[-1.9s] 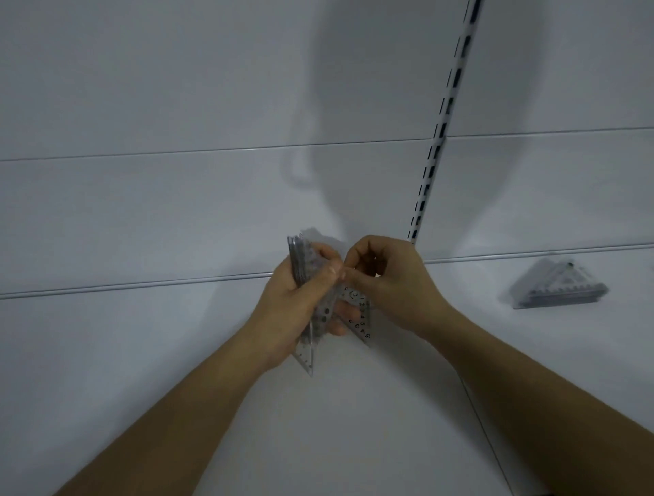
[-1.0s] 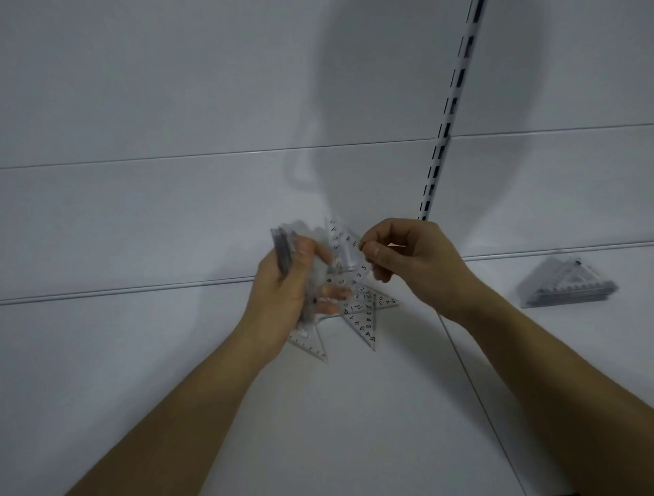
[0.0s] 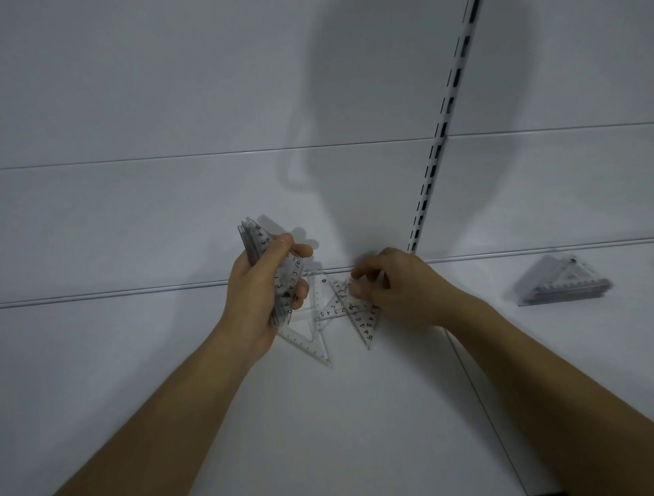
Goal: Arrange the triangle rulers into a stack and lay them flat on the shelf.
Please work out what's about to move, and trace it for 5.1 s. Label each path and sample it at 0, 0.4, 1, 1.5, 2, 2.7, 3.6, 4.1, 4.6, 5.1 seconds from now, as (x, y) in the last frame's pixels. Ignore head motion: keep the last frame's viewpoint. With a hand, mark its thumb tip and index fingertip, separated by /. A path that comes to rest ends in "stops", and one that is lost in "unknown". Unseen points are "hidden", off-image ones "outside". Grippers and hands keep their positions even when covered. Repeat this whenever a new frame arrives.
stack of clear triangle rulers: (276, 270) (286, 272) (315, 282) (301, 273) (301, 276) (318, 291) (338, 310) (284, 264) (311, 282) (341, 316)
clear triangle ruler with black numbers: (359, 310) (367, 298) (344, 278) (323, 264) hidden hidden hidden hidden hidden hidden
clear triangle ruler with black numbers: (340, 302) (340, 302) (340, 302) (351, 298) (361, 302) (492, 414) (420, 295) hidden hidden hidden
clear triangle ruler with faint markings: (318, 287) (318, 287) (318, 287) (318, 287) (318, 287) (318, 287) (318, 287) (318, 287) (390, 330) (453, 440)
left hand: (288, 236)/(297, 248) (295, 230)/(311, 256) (331, 261)/(344, 250) (314, 245)/(333, 236) (311, 248)/(324, 246) (341, 272)/(342, 266) (379, 309)/(373, 267) (311, 259)/(307, 221) (336, 271)/(339, 237) (389, 347)/(389, 282)
right hand: (348, 292)/(353, 274) (363, 310)/(366, 278) (345, 260)/(344, 255) (353, 293)/(353, 271) (367, 308)/(365, 282) (507, 441)/(499, 376) (430, 344)/(417, 310) (369, 294)/(351, 283) (399, 379)/(391, 335) outside/(459, 455)

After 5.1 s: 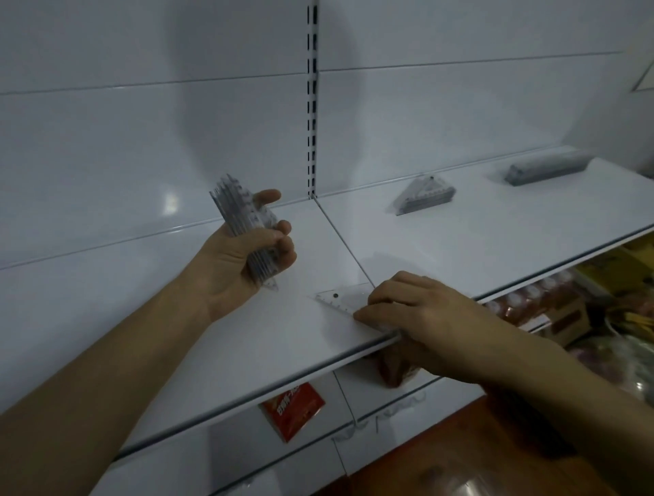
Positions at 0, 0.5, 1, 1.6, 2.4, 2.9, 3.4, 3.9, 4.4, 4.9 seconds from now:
stack of clear triangle rulers: (247, 229) (240, 221) (201, 206) (206, 214) (212, 214) (216, 216) (247, 219) (266, 232) stops
clear triangle ruler with faint markings: (346, 302) (329, 214) (248, 222) hidden hidden hidden hidden hidden hidden hidden
clear triangle ruler with faint markings: (271, 283) (271, 283) (271, 283) (280, 301) (251, 203) hidden hidden hidden hidden hidden
left hand: (289, 242)/(286, 198) (275, 210)/(276, 194) (228, 188)/(229, 166) (235, 193)/(229, 186) (227, 181)/(240, 179) (251, 213)/(236, 193) (273, 237)/(257, 183) (251, 243)/(258, 195) (250, 236)/(247, 230) (259, 231)/(255, 234)
right hand: (386, 342)/(355, 316) (366, 220)/(364, 216) (251, 230)/(240, 223) (321, 393)/(287, 317) (273, 212)/(269, 202) (269, 196)/(261, 185) (248, 217)/(241, 209) (277, 236)/(268, 222) (278, 239)/(256, 212) (280, 224)/(268, 220)

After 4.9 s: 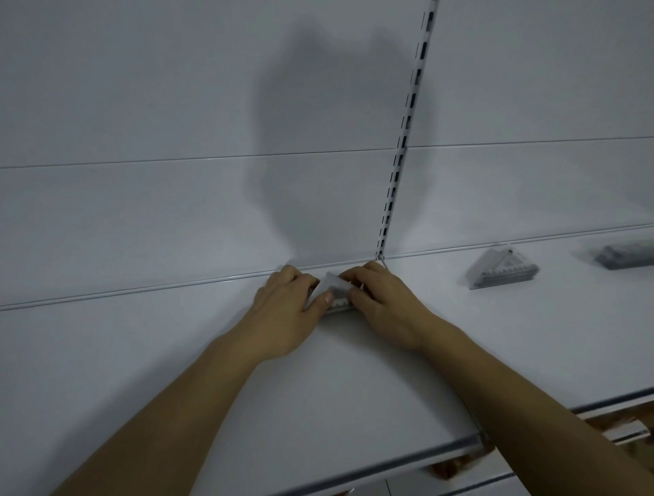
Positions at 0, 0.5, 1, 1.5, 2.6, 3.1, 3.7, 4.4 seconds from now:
left hand: (329, 292)/(323, 292) (311, 322)/(307, 293) (302, 313)/(290, 309) (296, 313)/(281, 312) (288, 312)/(291, 298) (293, 312)/(293, 296) (301, 316)/(292, 302) (296, 313)/(294, 305)
right hand: (350, 286)/(337, 280) (352, 308)/(352, 283) (357, 306)/(362, 290) (360, 305)/(372, 290) (366, 302)/(360, 276) (362, 302)/(363, 278) (370, 301)/(366, 290) (365, 297)/(369, 298)

